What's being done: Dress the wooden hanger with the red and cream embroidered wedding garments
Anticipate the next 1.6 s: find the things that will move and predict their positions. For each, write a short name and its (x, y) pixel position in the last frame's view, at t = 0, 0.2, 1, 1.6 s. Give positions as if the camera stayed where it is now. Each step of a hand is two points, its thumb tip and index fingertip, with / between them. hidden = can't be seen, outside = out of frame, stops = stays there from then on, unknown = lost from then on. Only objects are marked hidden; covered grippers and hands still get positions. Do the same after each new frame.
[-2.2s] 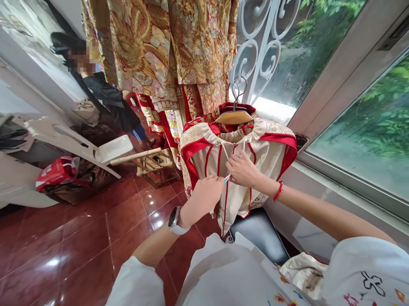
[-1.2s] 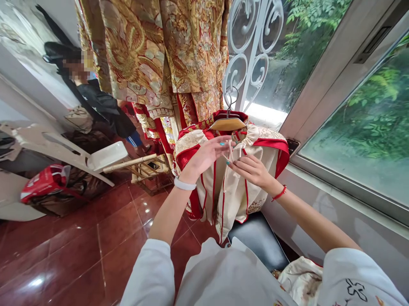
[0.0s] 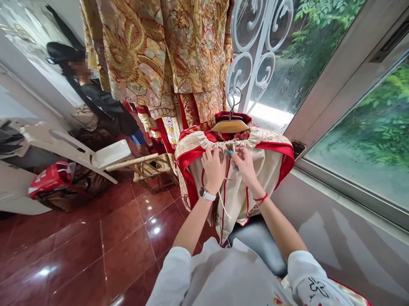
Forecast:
cream drawstring skirt with red trim: (234, 189) (232, 185) (232, 182) (231, 179)
left hand: (223, 155)/(221, 153) (217, 154)/(218, 159) (227, 145)/(233, 140) (212, 146)/(213, 150)
right hand: (231, 153)/(235, 152) (244, 150)/(246, 145) (226, 142)/(226, 146) (251, 140)/(247, 146)

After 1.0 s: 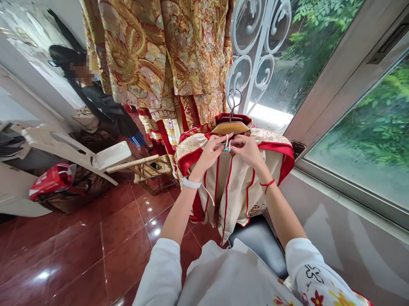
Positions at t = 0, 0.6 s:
left hand: (227, 146)/(232, 141) (212, 147)/(213, 151)
right hand: (226, 143)/(226, 147) (250, 141)/(247, 146)

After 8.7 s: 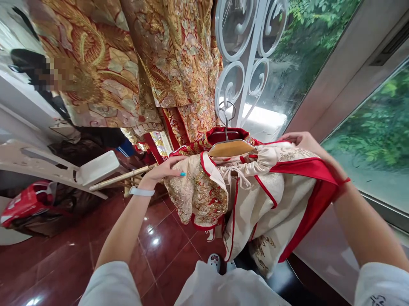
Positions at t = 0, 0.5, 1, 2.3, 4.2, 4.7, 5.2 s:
cream drawstring skirt with red trim: (259, 202) (259, 202) (249, 224) (246, 210) hidden (225, 211) (225, 211)
gold-embroidered cream jacket with red trim: (203, 187) (201, 198) (184, 179) (185, 180) (196, 183) (184, 171) (196, 177)
left hand: (185, 173)/(191, 160) (208, 170)/(211, 152) (271, 175)/(277, 169) (273, 162)/(262, 158) unknown
right hand: (276, 141)/(280, 138) (292, 153)/(291, 154) (288, 178)/(280, 172) (276, 165)/(275, 158) (256, 191)/(257, 199) (254, 174)/(255, 174) (250, 201)/(259, 193)

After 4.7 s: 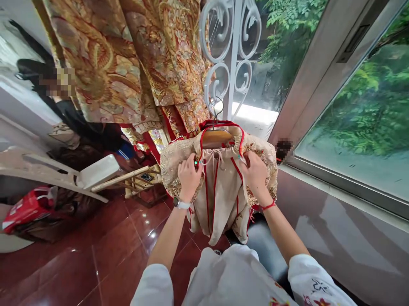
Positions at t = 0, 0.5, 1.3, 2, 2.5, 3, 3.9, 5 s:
gold-embroidered cream jacket with red trim: (182, 162) (194, 168) (201, 183) (204, 172) (204, 173) (204, 177) (199, 173) (187, 172)
left hand: (199, 164)/(192, 156) (194, 192)/(181, 184) (218, 212)/(220, 202) (189, 214)/(188, 213) (192, 219)/(192, 215) (222, 235)/(221, 237) (213, 230)/(206, 232) (195, 200)/(189, 196)
right hand: (244, 161)/(245, 161) (243, 187)/(251, 180) (231, 213)/(227, 213) (254, 202)/(256, 201) (245, 217)/(248, 216) (227, 229)/(233, 235) (236, 227)/(242, 226) (259, 163)/(273, 140)

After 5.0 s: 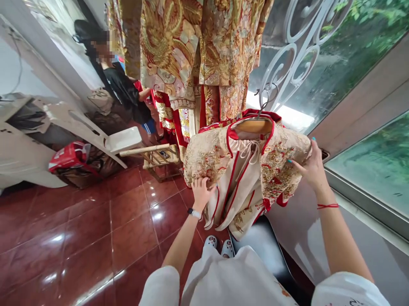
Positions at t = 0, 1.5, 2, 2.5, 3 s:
gold-embroidered cream jacket with red trim: (211, 157) (206, 161) (207, 159) (211, 166) (214, 167)
left hand: (211, 186)/(206, 180) (197, 196)/(197, 196) unknown
right hand: (289, 165)/(312, 145) (262, 210)/(261, 209) (247, 214)/(247, 215) (240, 226)/(242, 228) (242, 220)/(243, 223)

